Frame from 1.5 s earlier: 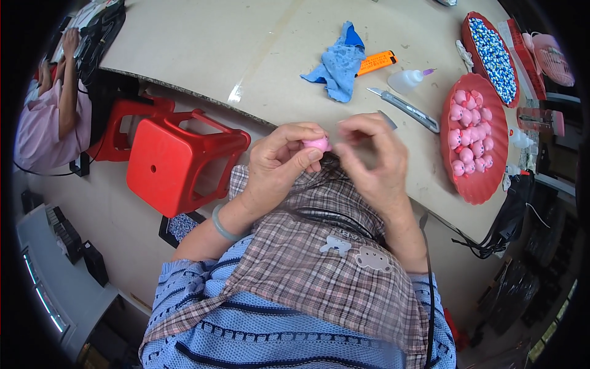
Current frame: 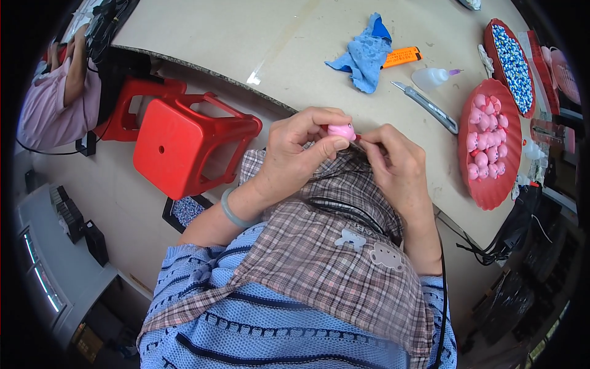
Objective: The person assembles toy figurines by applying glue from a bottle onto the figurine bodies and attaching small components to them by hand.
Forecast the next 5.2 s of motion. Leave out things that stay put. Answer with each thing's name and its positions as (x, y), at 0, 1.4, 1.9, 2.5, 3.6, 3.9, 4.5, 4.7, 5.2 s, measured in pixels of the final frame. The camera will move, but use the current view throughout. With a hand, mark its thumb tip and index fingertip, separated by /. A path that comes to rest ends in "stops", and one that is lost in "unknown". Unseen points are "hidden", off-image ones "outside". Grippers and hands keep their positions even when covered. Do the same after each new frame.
small red and grey sandpaper piece: (358, 138) (368, 128) (352, 135) (371, 133) (350, 131) (350, 131) (345, 125) (347, 126) (371, 124)
left hand: (347, 143)/(346, 123) (348, 140)/(349, 119) (348, 141)/(349, 121) (339, 141)/(346, 121) (347, 141)/(351, 118) (348, 138)/(353, 117) (347, 136)/(353, 117) (347, 135)/(353, 116) (341, 132)/(349, 112)
right hand: (365, 144)/(371, 141) (374, 133)/(378, 132) (360, 137)/(366, 137) (373, 135)/(373, 124) (357, 132)/(361, 129) (358, 132)/(362, 131) (355, 130)/(356, 126) (354, 133)/(358, 129) (374, 132)/(376, 128)

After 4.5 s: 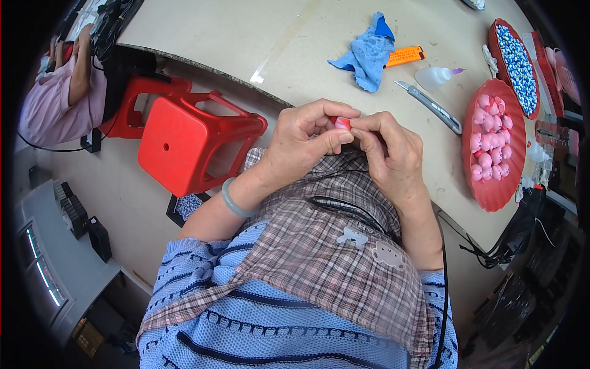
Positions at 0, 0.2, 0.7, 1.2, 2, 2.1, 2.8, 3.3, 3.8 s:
pink toy figurine: (342, 124) (343, 124) (345, 125) (345, 122) (342, 113) (343, 113) (350, 121) (357, 133) (355, 115)
small red and grey sandpaper piece: (347, 124) (348, 124) (372, 123) (363, 131) (388, 89) (389, 91) (396, 108) (396, 108) hidden
left hand: (349, 134)/(355, 115) (349, 134)/(355, 115) (343, 130)/(351, 111) (343, 127)/(350, 108) (337, 121)/(348, 97) (338, 122)/(349, 96) (350, 133)/(360, 105) (357, 138)/(359, 119) (358, 125)/(362, 106)
right hand: (357, 129)/(358, 124) (356, 131)/(359, 128) (376, 130)/(377, 126) (367, 137)/(369, 133) (385, 115)/(384, 102) (386, 115)/(385, 98) (357, 134)/(373, 115) (367, 137)/(370, 118) (370, 128)/(369, 108)

